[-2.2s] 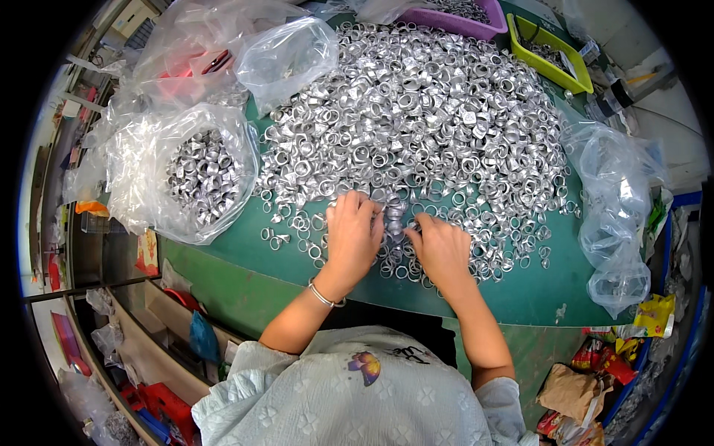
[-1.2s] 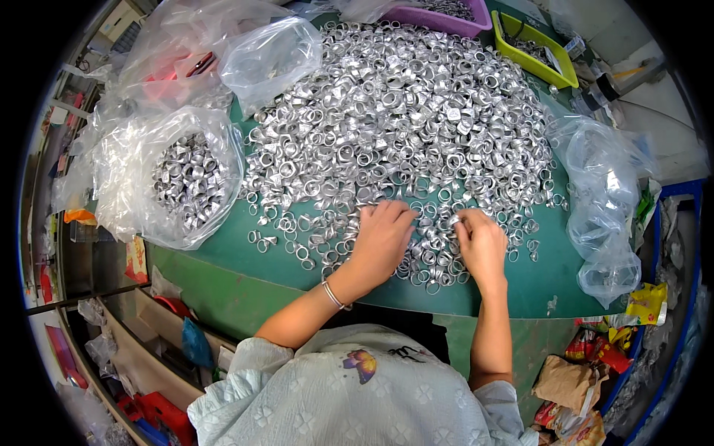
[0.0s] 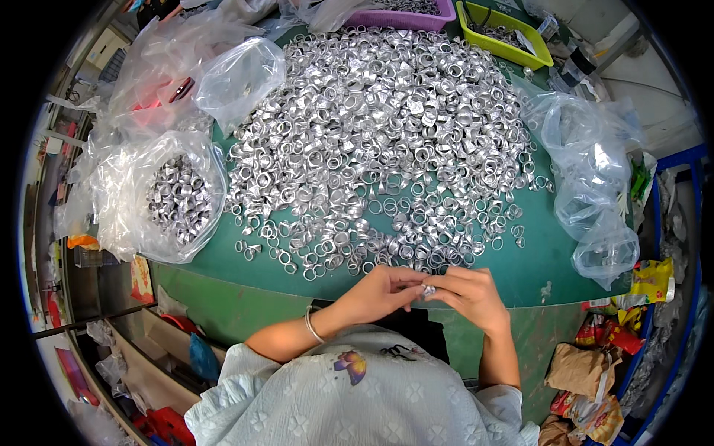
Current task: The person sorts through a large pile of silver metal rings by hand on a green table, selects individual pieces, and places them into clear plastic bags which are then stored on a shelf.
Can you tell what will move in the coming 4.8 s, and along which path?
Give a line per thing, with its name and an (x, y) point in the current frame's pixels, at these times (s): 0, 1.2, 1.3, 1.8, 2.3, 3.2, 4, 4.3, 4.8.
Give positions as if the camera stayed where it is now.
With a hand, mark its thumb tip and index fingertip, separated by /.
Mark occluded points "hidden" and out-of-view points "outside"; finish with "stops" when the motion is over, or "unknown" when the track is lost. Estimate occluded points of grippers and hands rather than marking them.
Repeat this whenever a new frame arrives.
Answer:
silver ring: (428, 291) (430, 269) (427, 269) (433, 272) (436, 293) (433, 286) (432, 348) (415, 272) (414, 252)
silver ring: hidden (450, 286) (446, 287) (450, 291) (453, 303) hidden (444, 352) (471, 309) (500, 246)
left hand: (423, 290)/(433, 281) (422, 276)/(426, 262) (421, 278)/(426, 264) (422, 284)/(424, 277) (423, 304)/(425, 299) (426, 301)/(426, 297) (415, 360)/(416, 352) (423, 287)/(409, 283) (411, 258)/(416, 257)
right hand: (431, 294)/(427, 277) (435, 268)/(434, 252) (433, 269)/(431, 252) (426, 283)/(430, 260) (427, 302)/(432, 285) (430, 295)/(432, 283) (422, 355)/(431, 345) (461, 317)/(455, 313) (490, 255)/(504, 239)

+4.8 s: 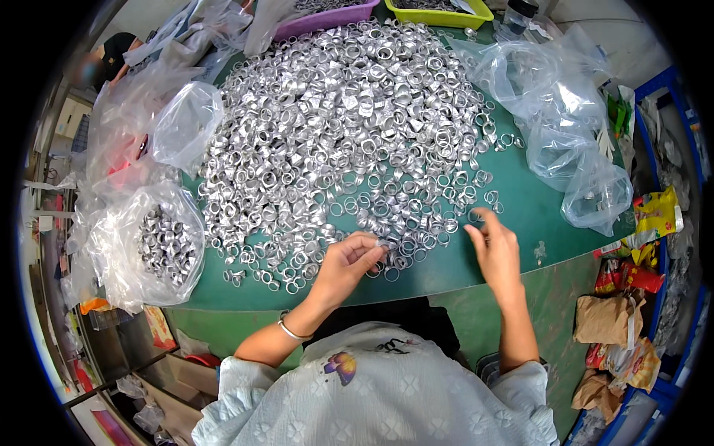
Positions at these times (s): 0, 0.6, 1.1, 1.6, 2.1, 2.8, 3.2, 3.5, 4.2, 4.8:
silver ring: (383, 245) (393, 257) (390, 269) hidden hidden hidden hidden hidden hidden hidden
silver ring: hidden (426, 229) (435, 246) hidden hidden hidden hidden hidden hidden hidden
handful of silver rings: hidden hidden hidden hidden hidden hidden hidden (467, 233) (432, 256) (406, 230)
left hand: (380, 252)/(386, 250) (391, 259)/(397, 255) (387, 261)/(404, 251) (439, 253)/(440, 224) (374, 245)/(377, 223) (368, 274)/(383, 258) (401, 263)/(406, 245) (385, 261)/(386, 243) (380, 267)/(382, 245) (331, 264)/(330, 242)
right hand: (467, 230)/(478, 209) (429, 231)/(432, 223) (419, 246)/(418, 247) (442, 230)/(446, 228) (580, 138)/(574, 131) (451, 218)/(448, 213) (438, 255)/(447, 238) (466, 240)/(473, 225) (417, 260)/(415, 242) (408, 235)/(413, 226)

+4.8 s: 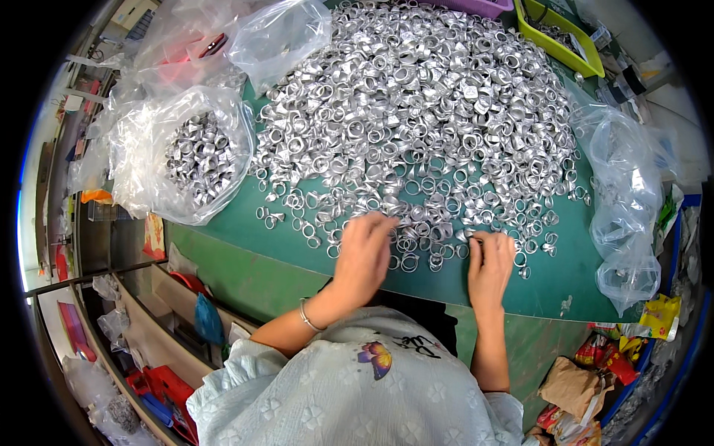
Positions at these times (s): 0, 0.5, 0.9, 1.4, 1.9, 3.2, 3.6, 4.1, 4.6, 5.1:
handful of silver rings: (469, 236) (456, 234) (496, 234) hidden hidden (423, 200) (447, 203) (417, 190) (439, 193) (423, 200)
left hand: (385, 242)/(396, 220) (374, 205)/(382, 194) (369, 222)/(373, 198) (415, 208)/(408, 202) (451, 218)/(447, 199) (349, 213)/(346, 205) (341, 225)/(341, 206) (334, 206)/(338, 182) (350, 205)/(360, 193) (336, 182)/(336, 172)
right hand: (468, 242)/(477, 235) (463, 239)/(467, 233) (484, 228)/(485, 223) (456, 211)/(466, 205) (455, 199)/(464, 189) (410, 192)/(410, 187) (454, 185)/(453, 202) (395, 185)/(392, 173) (446, 162)/(445, 180) (396, 173)/(394, 167)

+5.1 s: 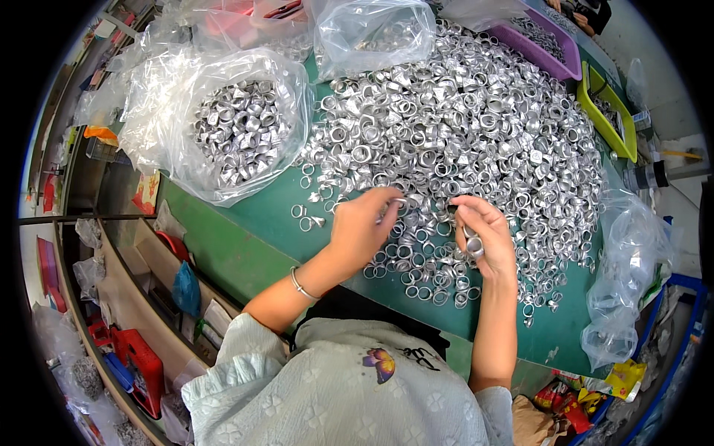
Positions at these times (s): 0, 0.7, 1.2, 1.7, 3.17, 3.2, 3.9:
handful of silver rings: hidden (414, 226) (426, 224) hidden (376, 224) (356, 208) hidden
left hand: (393, 203)/(397, 194) (439, 220)/(444, 224) (434, 233)/(435, 215) (413, 206)/(413, 195) (360, 199)/(375, 189) (342, 186)/(356, 175) (263, 113)/(255, 99)
right hand: (456, 213)/(455, 206) (444, 233)/(447, 214) (455, 238)/(459, 220) (460, 201)/(465, 188) (427, 255)/(436, 223) (438, 251)/(442, 225) (430, 166)/(438, 160)

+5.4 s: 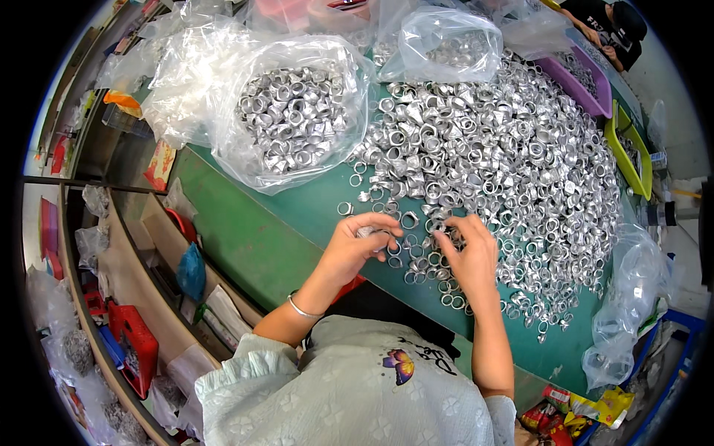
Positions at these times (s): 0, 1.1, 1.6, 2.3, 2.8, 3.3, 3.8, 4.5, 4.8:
silver ring: hidden (574, 326) (640, 265) hidden hidden hidden hidden hidden hidden
small bunch of silver rings: (367, 232) (415, 245) (434, 244) (450, 295) (460, 332) (298, 165) hidden hidden hidden
silver ring: hidden hidden hidden hidden hidden hidden hidden (518, 297) (510, 313)
left hand: (387, 233)/(397, 224) (432, 249)/(439, 241) (453, 247)/(451, 245) (524, 291)/(536, 282) (482, 311)/(481, 331) (303, 159)/(298, 142) (279, 80)/(277, 69) (428, 252)/(433, 245) (473, 316)/(483, 307)
right hand: (440, 234)/(450, 226) (570, 326)/(574, 323) (638, 282)/(639, 280) (553, 307)/(556, 302) (528, 335)/(536, 331) (523, 331)/(524, 327) (517, 329)/(521, 324) (515, 308)/(524, 302) (512, 317)/(515, 313)

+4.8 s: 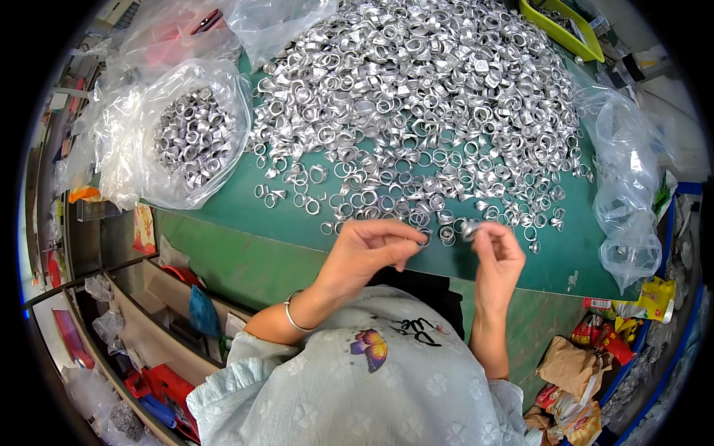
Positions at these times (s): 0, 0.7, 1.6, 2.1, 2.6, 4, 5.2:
silver ring: (424, 239) (437, 259) (440, 281) (433, 292) (411, 274) (289, 241) (267, 225)
silver ring: (470, 230) (449, 272) (451, 280) (450, 293) (426, 273) hidden hidden
silver ring: hidden hidden hidden hidden hidden (286, 177) (287, 230)
left hand: (410, 247)/(422, 233) (424, 269)/(433, 265) (435, 298)/(444, 280) (427, 294)/(430, 286) (408, 285)/(409, 274) (290, 246)/(297, 247) (277, 239)/(279, 232)
right hand: (475, 233)/(476, 228) (448, 268)/(445, 260) (439, 276)/(440, 267) (444, 273)/(448, 267) (422, 264)/(422, 253) (294, 202)/(282, 178) (302, 233)/(279, 218)

